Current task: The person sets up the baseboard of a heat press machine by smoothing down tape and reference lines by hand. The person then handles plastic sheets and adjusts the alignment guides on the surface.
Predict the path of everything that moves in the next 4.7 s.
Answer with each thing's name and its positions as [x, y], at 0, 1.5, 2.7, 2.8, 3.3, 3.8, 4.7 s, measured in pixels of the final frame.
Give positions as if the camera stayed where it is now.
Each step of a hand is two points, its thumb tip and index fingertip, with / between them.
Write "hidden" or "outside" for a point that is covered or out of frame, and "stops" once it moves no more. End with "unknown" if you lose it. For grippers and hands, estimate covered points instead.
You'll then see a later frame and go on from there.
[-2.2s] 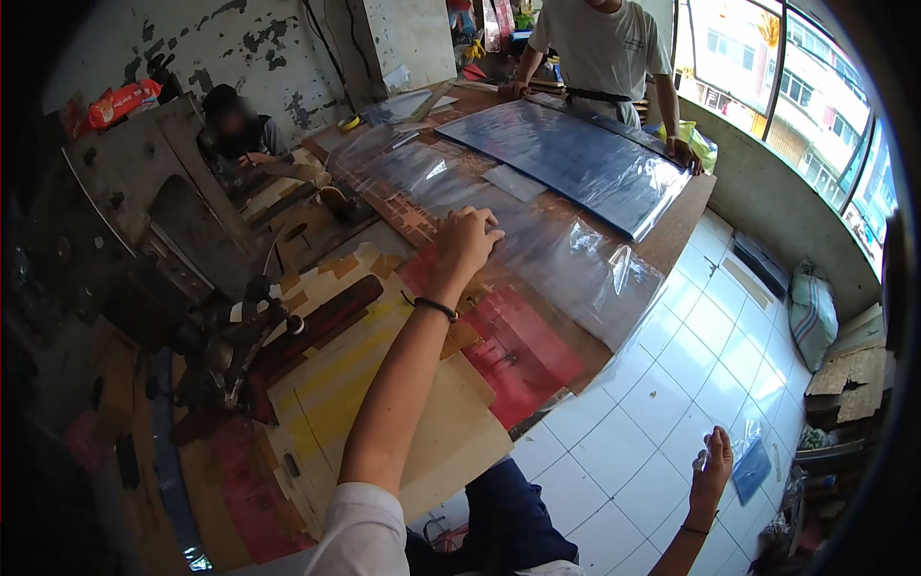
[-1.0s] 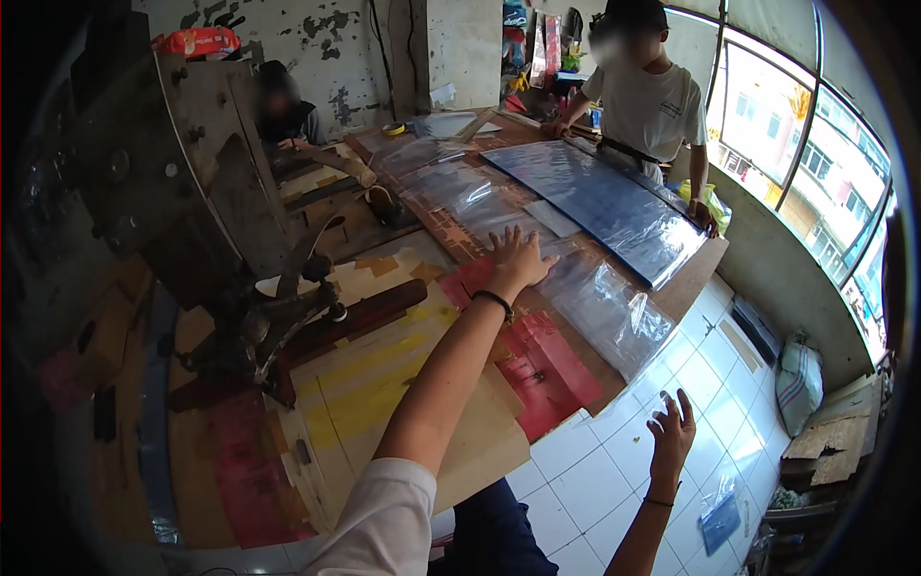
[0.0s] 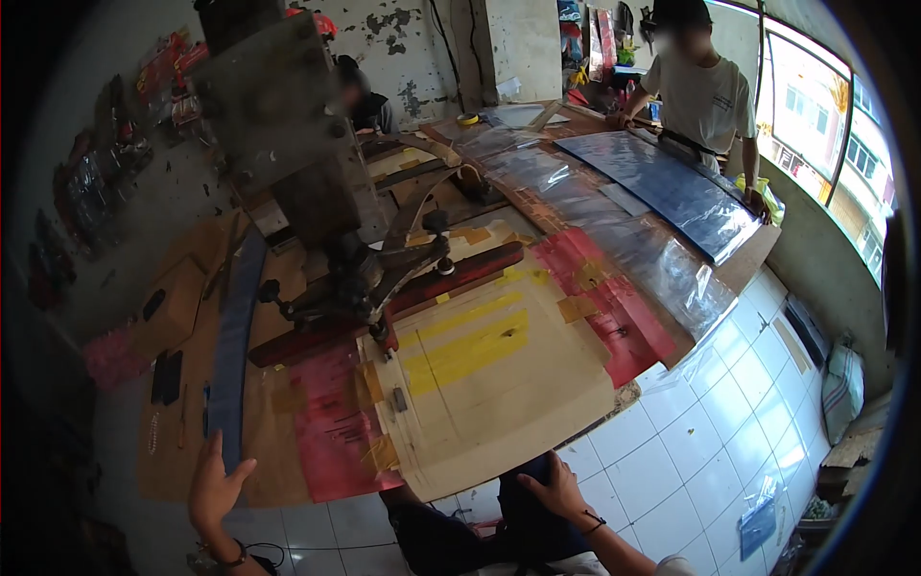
left hand: [259, 465]/[228, 438] [230, 495]/[222, 477] [215, 474]/[226, 477] [217, 475]/[228, 476] [217, 470]/[225, 462] [215, 466]/[223, 457] [209, 465]/[220, 465]
right hand: [518, 480]/[548, 449] [463, 501]/[478, 472] [411, 543]/[409, 535] [340, 550]/[337, 544] [230, 470]/[214, 449] [228, 472]/[217, 444] [227, 473]/[219, 464]

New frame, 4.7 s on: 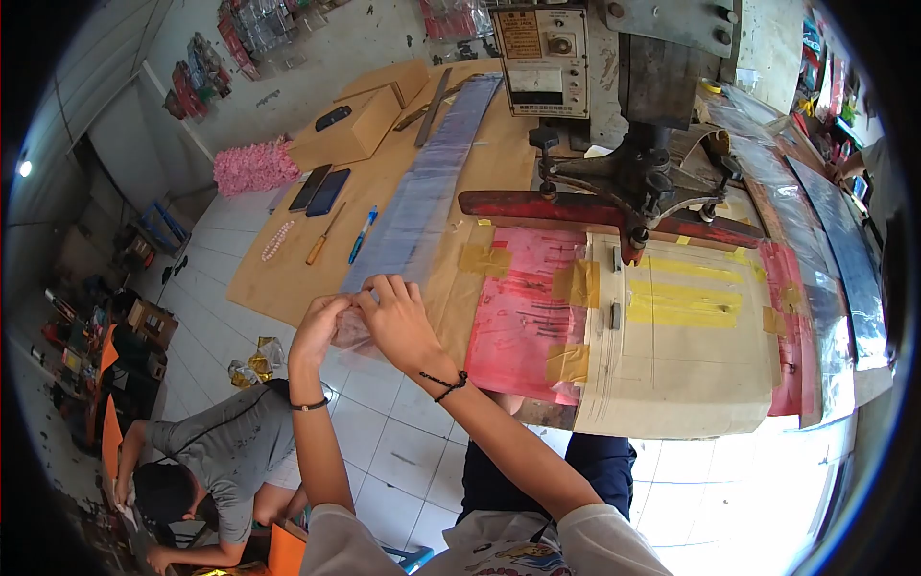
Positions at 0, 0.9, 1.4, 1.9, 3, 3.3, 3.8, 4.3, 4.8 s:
long clear plastic strip: [413, 212] [380, 219] [166, 149] [269, 508] [651, 403] [650, 395] [650, 396] [650, 397] [643, 405]
left hand: [342, 294]/[356, 299] [355, 189]/[341, 190] unknown
right hand: [367, 312]/[363, 298] [378, 333]/[380, 298] [375, 334]/[380, 292] [359, 379]/[351, 337] [711, 366]/[716, 339] [669, 345]/[676, 302] unknown

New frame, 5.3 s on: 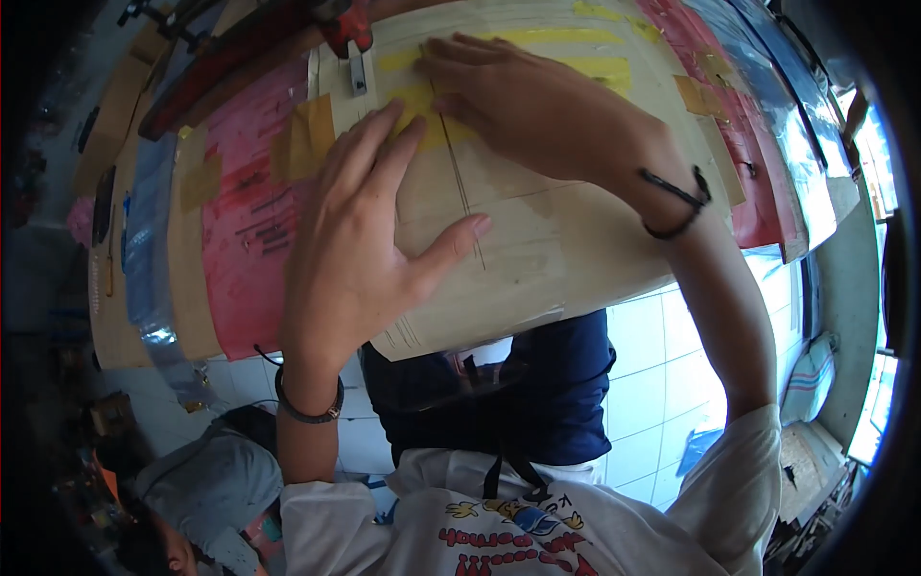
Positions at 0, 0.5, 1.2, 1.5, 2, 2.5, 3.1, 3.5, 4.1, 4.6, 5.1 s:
long clear plastic strip: [482, 295] [484, 291] [498, 282] [500, 275] [502, 281] [502, 283] [501, 282] [491, 279] [497, 269] [496, 269] [487, 273]
right hand: [440, 107]/[422, 62] [440, 86]/[430, 44] [480, 117]/[469, 65] [485, 111]/[477, 59] [495, 108]/[481, 65] [493, 109]/[474, 59] [497, 107]/[477, 60] [494, 107]/[474, 58] [490, 109]/[474, 60] [488, 107]/[475, 58] [483, 118]/[476, 59]

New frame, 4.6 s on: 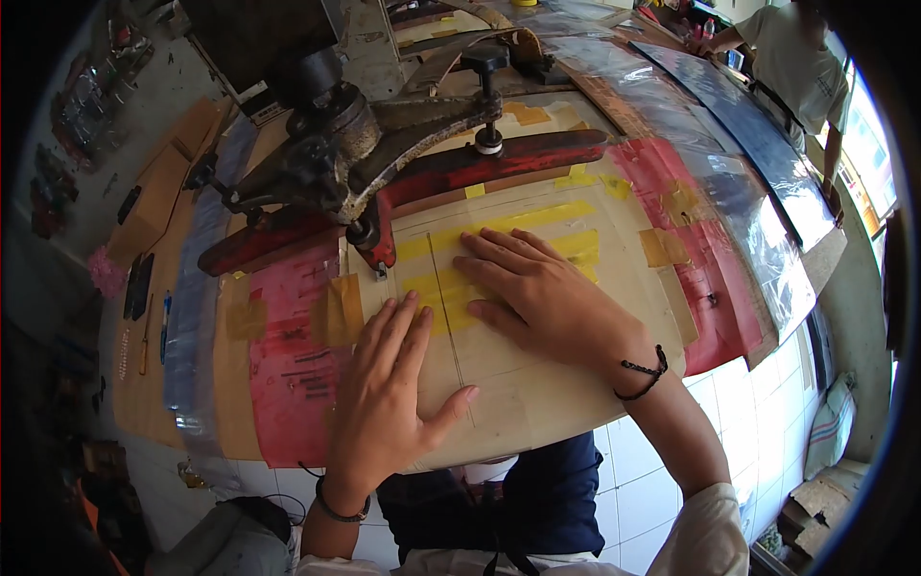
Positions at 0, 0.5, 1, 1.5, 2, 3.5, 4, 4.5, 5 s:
long clear plastic strip: [482, 425] [476, 427] [447, 433] [444, 437] [445, 445] [449, 437] [446, 444] stops
left hand: [463, 387]/[424, 311] [459, 384]/[421, 315] [403, 416]/[382, 369] [450, 471]/[409, 422] [459, 472]/[414, 425] [438, 462]/[416, 433] [437, 461]/[413, 431] [432, 465]/[411, 432] [430, 468]/[410, 437]

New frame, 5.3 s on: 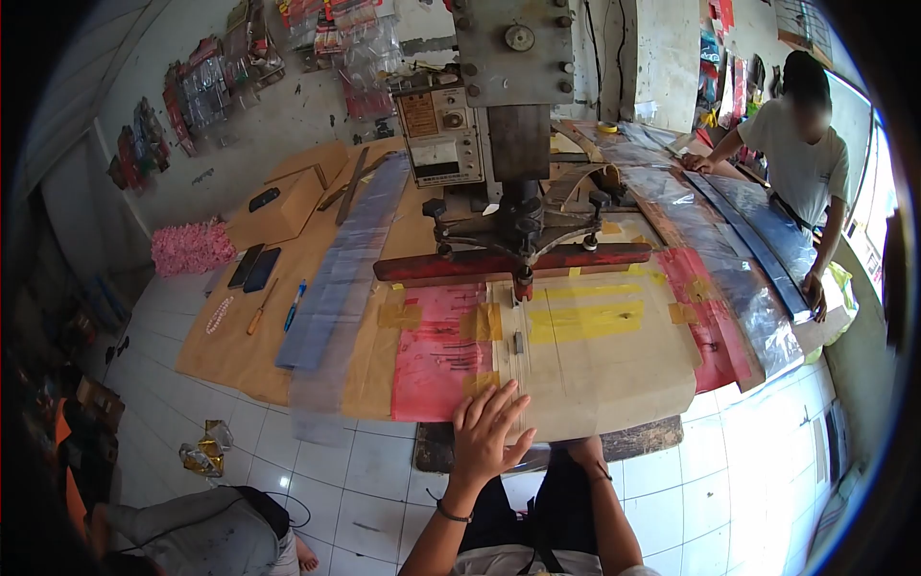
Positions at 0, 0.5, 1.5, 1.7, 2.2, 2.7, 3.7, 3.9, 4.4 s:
long clear plastic strip: [547, 410] [546, 409] [544, 410] [544, 410] [549, 404] [587, 376] [594, 407] [592, 400] [592, 386]
left hand: [532, 427]/[526, 399] [534, 424]/[532, 400] [533, 424]/[528, 393] [542, 422]/[541, 398] [545, 422]/[540, 395] [558, 339]/[566, 323] [562, 327]/[561, 280] [560, 322]/[566, 305] [571, 331]/[567, 308]
right hand: [562, 435]/[569, 422] [600, 461]/[607, 447] [572, 386]/[570, 357] [576, 382]/[576, 360] [568, 342]/[577, 330] [637, 275]/[625, 231] [635, 341]/[629, 289] [642, 340]/[632, 317] [622, 326]/[621, 321]

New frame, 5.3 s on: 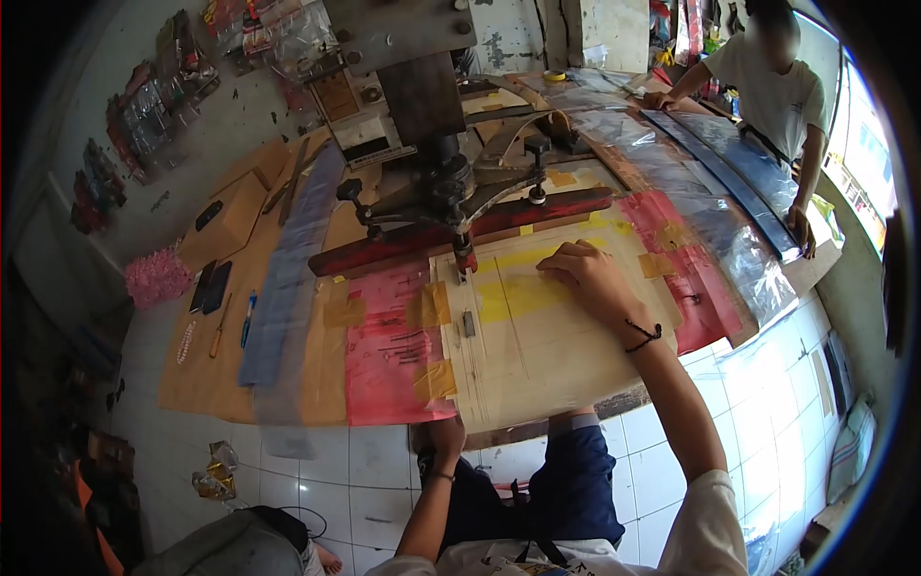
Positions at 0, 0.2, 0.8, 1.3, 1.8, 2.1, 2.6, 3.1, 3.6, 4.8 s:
left hand: [465, 413]/[460, 404] [511, 433]/[508, 427] [537, 339]/[510, 294] [529, 349]/[505, 306] [507, 327]/[493, 297] [511, 333]/[493, 305] [505, 331]/[482, 301] [511, 332]/[484, 301] stops
right hand: [553, 275]/[547, 269] [556, 275]/[547, 269] [531, 297]/[513, 282] [526, 296]/[530, 265] [521, 302]/[518, 267] stops

